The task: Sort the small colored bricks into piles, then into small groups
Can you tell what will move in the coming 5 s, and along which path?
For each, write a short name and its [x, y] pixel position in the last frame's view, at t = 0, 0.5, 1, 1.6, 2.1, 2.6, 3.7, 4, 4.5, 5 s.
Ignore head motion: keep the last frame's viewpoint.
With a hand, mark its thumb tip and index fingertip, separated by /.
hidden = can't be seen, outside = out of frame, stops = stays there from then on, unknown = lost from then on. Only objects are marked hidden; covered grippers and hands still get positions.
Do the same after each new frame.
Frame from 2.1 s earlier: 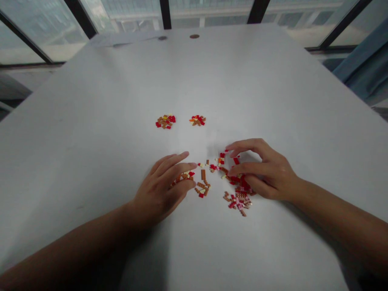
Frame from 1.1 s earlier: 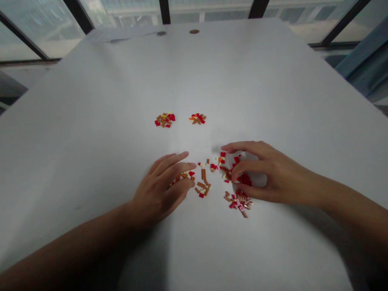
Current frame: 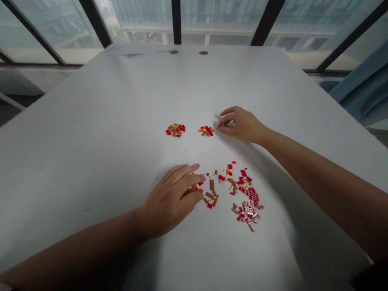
small red brick: hidden hidden hidden hidden hidden hidden [237, 185] [239, 168] [215, 131] [216, 132]
right hand: [219, 129]/[217, 129] [219, 128]/[215, 128] [249, 165]/[239, 168] [267, 192]/[250, 193] [261, 192]/[243, 194] [256, 187]/[244, 187] [239, 182]/[236, 182] [242, 167]/[238, 167] [219, 130]/[215, 131] [229, 137]/[224, 139]

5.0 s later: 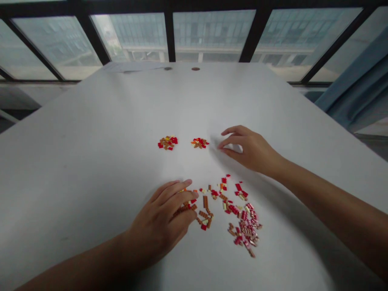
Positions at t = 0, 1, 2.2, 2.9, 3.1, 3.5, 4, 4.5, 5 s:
small red brick: hidden hidden [240, 195] [237, 198] [229, 177] [207, 142] stops
left hand: [188, 210]/[195, 215] [187, 210]/[195, 214] [186, 211]/[196, 215] [187, 210]/[195, 214] [187, 210]/[195, 215] [189, 210]/[194, 216] [189, 210]/[194, 215] [196, 225]/[205, 212] [196, 230]/[209, 212]
right hand: [223, 148]/[218, 150] [236, 192]/[233, 195] [246, 193]/[244, 192] [239, 194]/[237, 197] [232, 175]/[230, 177] [211, 140]/[209, 141] [219, 138]/[214, 138] [255, 188]/[237, 182] [260, 189]/[244, 190]

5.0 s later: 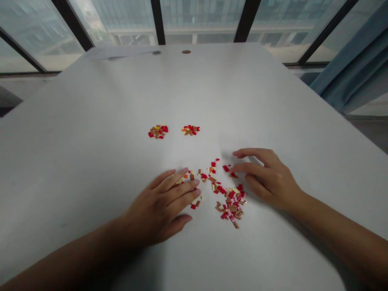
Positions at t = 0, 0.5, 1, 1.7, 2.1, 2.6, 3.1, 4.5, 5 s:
small red brick: hidden hidden hidden hidden hidden hidden [218, 193] [198, 129] [198, 129]
left hand: [187, 210]/[199, 194] [187, 215]/[200, 200] [186, 214]/[196, 199] [187, 215]/[198, 199] [187, 214]/[197, 199] [187, 214]/[197, 199] [187, 213]/[196, 197] [191, 218]/[198, 201] [190, 217]/[197, 201]
right hand: [247, 170]/[232, 172] [244, 184]/[225, 187] [244, 186]/[225, 189] [244, 189]/[224, 195] [235, 194]/[224, 197] [229, 193]/[221, 193] [227, 192]/[220, 189] [205, 128]/[201, 127] [209, 129]/[204, 128]

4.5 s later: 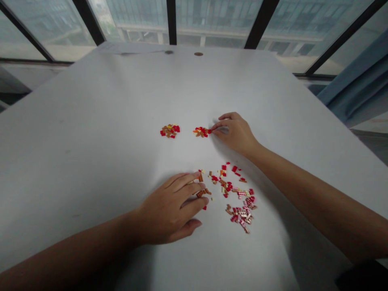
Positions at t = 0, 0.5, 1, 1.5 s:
right hand: [214, 131]/[211, 129] [220, 132]/[214, 130] [241, 190]/[230, 196] [232, 203]/[226, 204]

